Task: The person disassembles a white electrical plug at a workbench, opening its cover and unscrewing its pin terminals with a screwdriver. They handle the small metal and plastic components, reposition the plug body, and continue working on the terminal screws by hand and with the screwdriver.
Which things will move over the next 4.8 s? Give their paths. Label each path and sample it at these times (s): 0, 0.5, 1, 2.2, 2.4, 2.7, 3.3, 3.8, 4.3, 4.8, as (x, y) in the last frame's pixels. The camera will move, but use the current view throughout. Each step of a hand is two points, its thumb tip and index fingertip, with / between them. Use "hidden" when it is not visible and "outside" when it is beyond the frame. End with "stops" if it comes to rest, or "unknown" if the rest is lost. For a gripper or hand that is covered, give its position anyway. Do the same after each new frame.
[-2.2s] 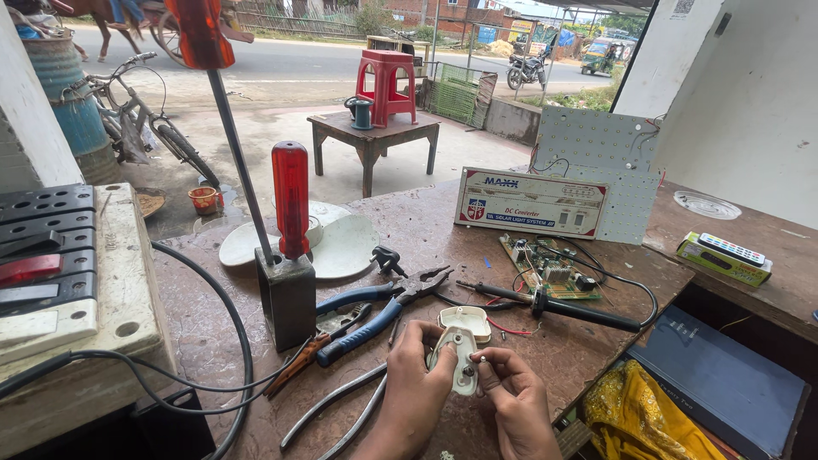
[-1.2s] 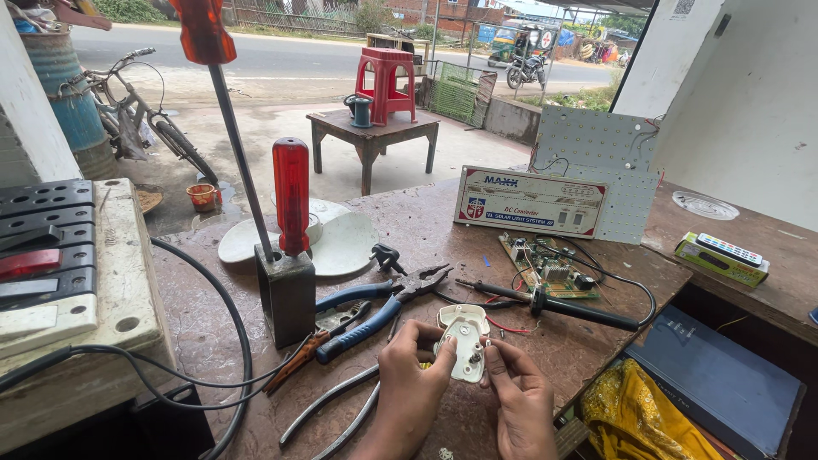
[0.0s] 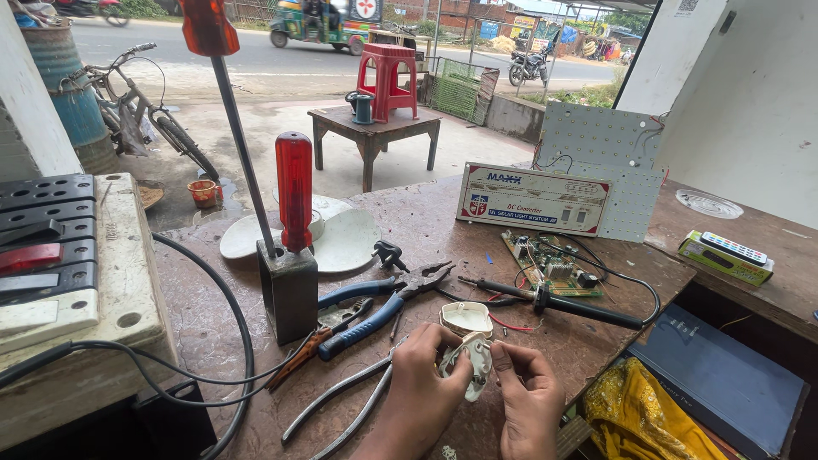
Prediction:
white three-pin plug body: (473, 363) (473, 365) (471, 365) (475, 353) (476, 353) (480, 354) (501, 349) (505, 354) (505, 357) (538, 380)
left hand: (468, 354)/(454, 348) (472, 359)/(460, 352) (473, 359)/(460, 352) (478, 359)/(467, 345) (478, 360)/(466, 347) (480, 361)/(469, 348) (492, 375)/(488, 363) (491, 388)/(490, 376) (491, 386)/(492, 367) (505, 381)/(492, 377)
right hand: (495, 351)/(499, 347) (490, 354)/(495, 349) (490, 351)/(494, 346) (499, 345)/(495, 342) (500, 346)/(497, 346) (502, 347)/(499, 347) (519, 350)/(514, 339) (519, 356)/(490, 329) (513, 355)/(491, 351) (542, 378)/(529, 370)

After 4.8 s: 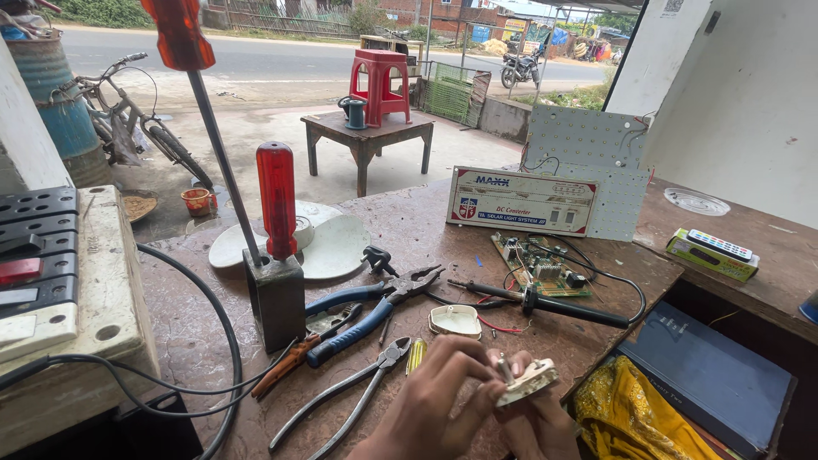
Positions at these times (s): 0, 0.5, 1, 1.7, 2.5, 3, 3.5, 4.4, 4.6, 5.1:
white three-pin plug body: (527, 382) (510, 403) (504, 410) (507, 407) (510, 405) (508, 403) (510, 402) (503, 402) stops
left hand: (493, 384)/(480, 380) (436, 384)/(441, 365) (431, 391)/(444, 355) (464, 392)/(496, 366) (495, 363)/(496, 365) (495, 351)/(490, 358) (497, 351)/(495, 358) (494, 360)/(488, 359) (495, 364)/(492, 358) (492, 370)/(493, 355)
right hand: (531, 379)/(518, 371) (518, 392)/(503, 391) (513, 396)/(497, 401) (515, 389)/(486, 358) (521, 391)/(500, 367) (521, 391)/(498, 362) (521, 388)/(500, 361) (516, 389)/(491, 362) (516, 389)/(495, 362) (517, 388)/(498, 360)

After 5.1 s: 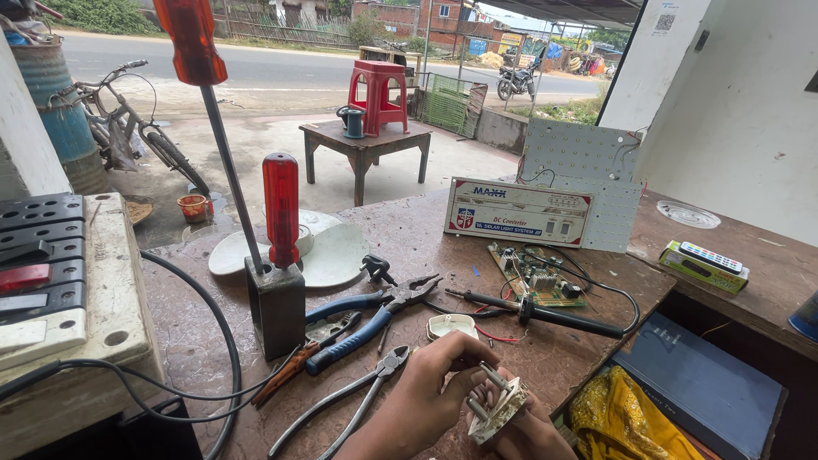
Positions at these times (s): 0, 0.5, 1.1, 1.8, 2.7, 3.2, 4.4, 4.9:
white three-pin plug body: (498, 410) (504, 409) (496, 409) (495, 410) (488, 410) (488, 410) (468, 383) (459, 366)
left hand: (487, 378)/(489, 363) (492, 380)/(486, 356) (492, 394)/(494, 378) (487, 394)/(496, 380) (481, 368)/(474, 368) (481, 373)/(479, 366) (455, 362)/(465, 353) (453, 351)/(458, 339)
right hand: (512, 397)/(494, 369) (518, 397)/(494, 376) (505, 396)/(479, 368) (505, 396)/(475, 366) (502, 392)/(475, 368) (500, 393)/(477, 375) (475, 363)/(451, 345) (468, 349)/(447, 341)

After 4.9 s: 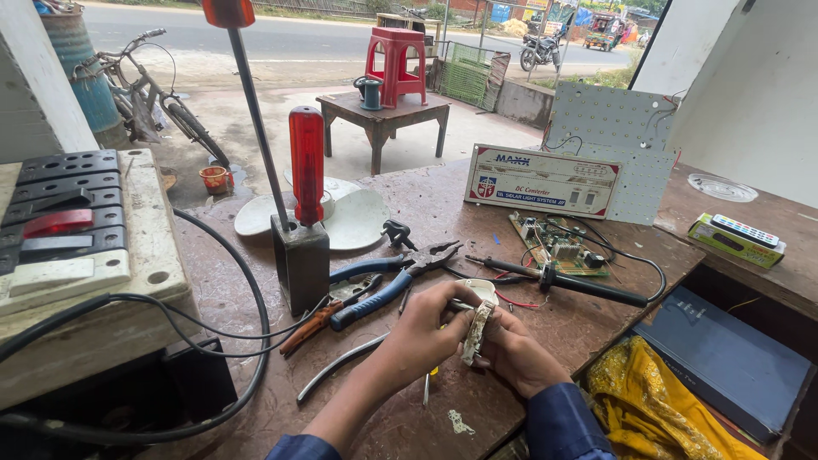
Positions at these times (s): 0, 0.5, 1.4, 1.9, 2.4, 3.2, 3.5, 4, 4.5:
white three-pin plug body: (477, 332) (486, 342) (492, 354) (495, 354) (491, 350) (496, 350) (496, 351) (490, 351) (488, 350)
left hand: (471, 315)/(476, 305) (474, 320)/(482, 312) (484, 301)/(478, 307) (481, 319)/(471, 312) (470, 312)/(464, 301) (477, 317)/(472, 304) (479, 324)/(481, 305) (473, 316)/(466, 320) (477, 320)/(466, 322)
right hand: (485, 318)/(465, 310) (488, 324)/(467, 317) (498, 336)/(477, 322) (501, 336)/(477, 318) (501, 335)/(479, 321) (507, 333)/(483, 320) (504, 332)/(478, 319) (500, 333)/(476, 319) (498, 330)/(473, 319)

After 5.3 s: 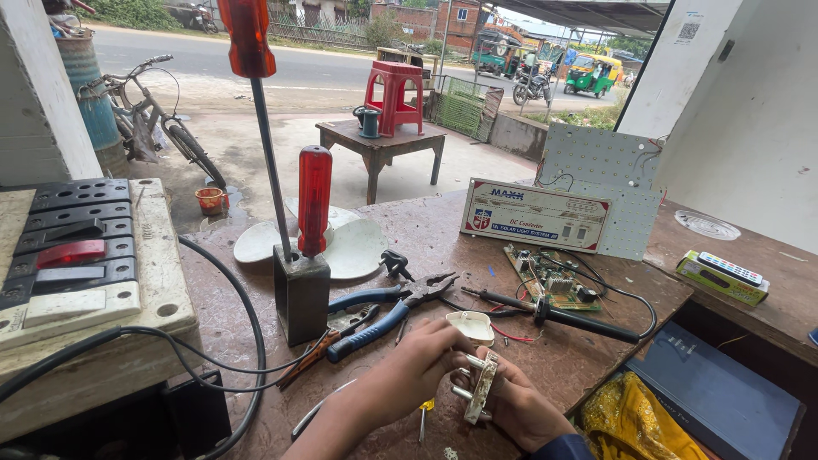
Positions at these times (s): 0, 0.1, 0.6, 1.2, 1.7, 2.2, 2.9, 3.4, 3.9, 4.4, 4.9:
white three-pin plug body: (481, 387) (479, 388) (480, 387) (474, 386) (477, 386) (475, 383) (475, 375) (469, 383) (483, 383) (475, 382) (467, 361)
small yellow screwdriver: (426, 408) (426, 408) (426, 408) (426, 408) (426, 408) (426, 408) (426, 408) (426, 408) (436, 357) (420, 297) (418, 301)
left hand: (461, 363)/(468, 352) (453, 365)/(465, 353) (453, 373)/(471, 357) (447, 374)/(462, 357) (460, 377)/(468, 359) (449, 374)/(466, 353) (457, 350)/(468, 335) (397, 379)/(414, 359) (445, 385)/(427, 351) (440, 344)/(411, 263) (434, 288)/(422, 224)
right hand: (489, 365)/(463, 352) (489, 364)/(463, 354) (489, 365)/(464, 354) (486, 361)/(458, 355) (487, 363)/(456, 350) (502, 359)/(459, 339) (492, 347)/(455, 347) (492, 355)/(442, 358) (502, 358)/(461, 359) (489, 358)/(457, 357) (487, 338)/(456, 333)

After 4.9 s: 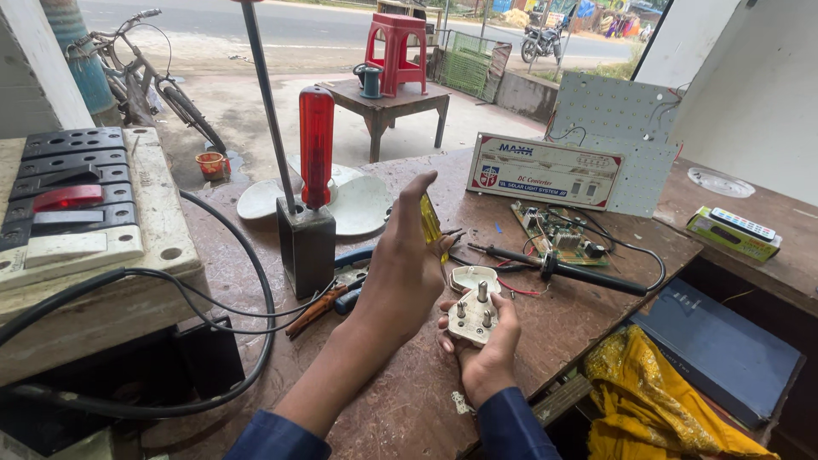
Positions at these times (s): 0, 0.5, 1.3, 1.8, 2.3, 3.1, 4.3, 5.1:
white three-pin plug body: (473, 317) (460, 320) (454, 329) (453, 327) (451, 331) (444, 346) (446, 350) (440, 356)
small yellow screwdriver: (432, 230) (452, 230) (453, 240) (450, 241) (453, 237) hidden hidden (435, 312)
left hand: (442, 243)/(429, 176) (459, 243)/(453, 188) (443, 252)/(464, 192) (439, 249)/(460, 194) (447, 250)/(458, 198) (419, 224)/(431, 260) (421, 219)/(427, 255) (440, 228)/(438, 267)
right hand: (493, 294)/(463, 290) (482, 289)/(457, 286) (473, 295)/(448, 306) (469, 293)/(444, 305) (468, 295)/(443, 307) (453, 297)/(427, 317) (452, 299)/(429, 321) (445, 307)/(422, 332)

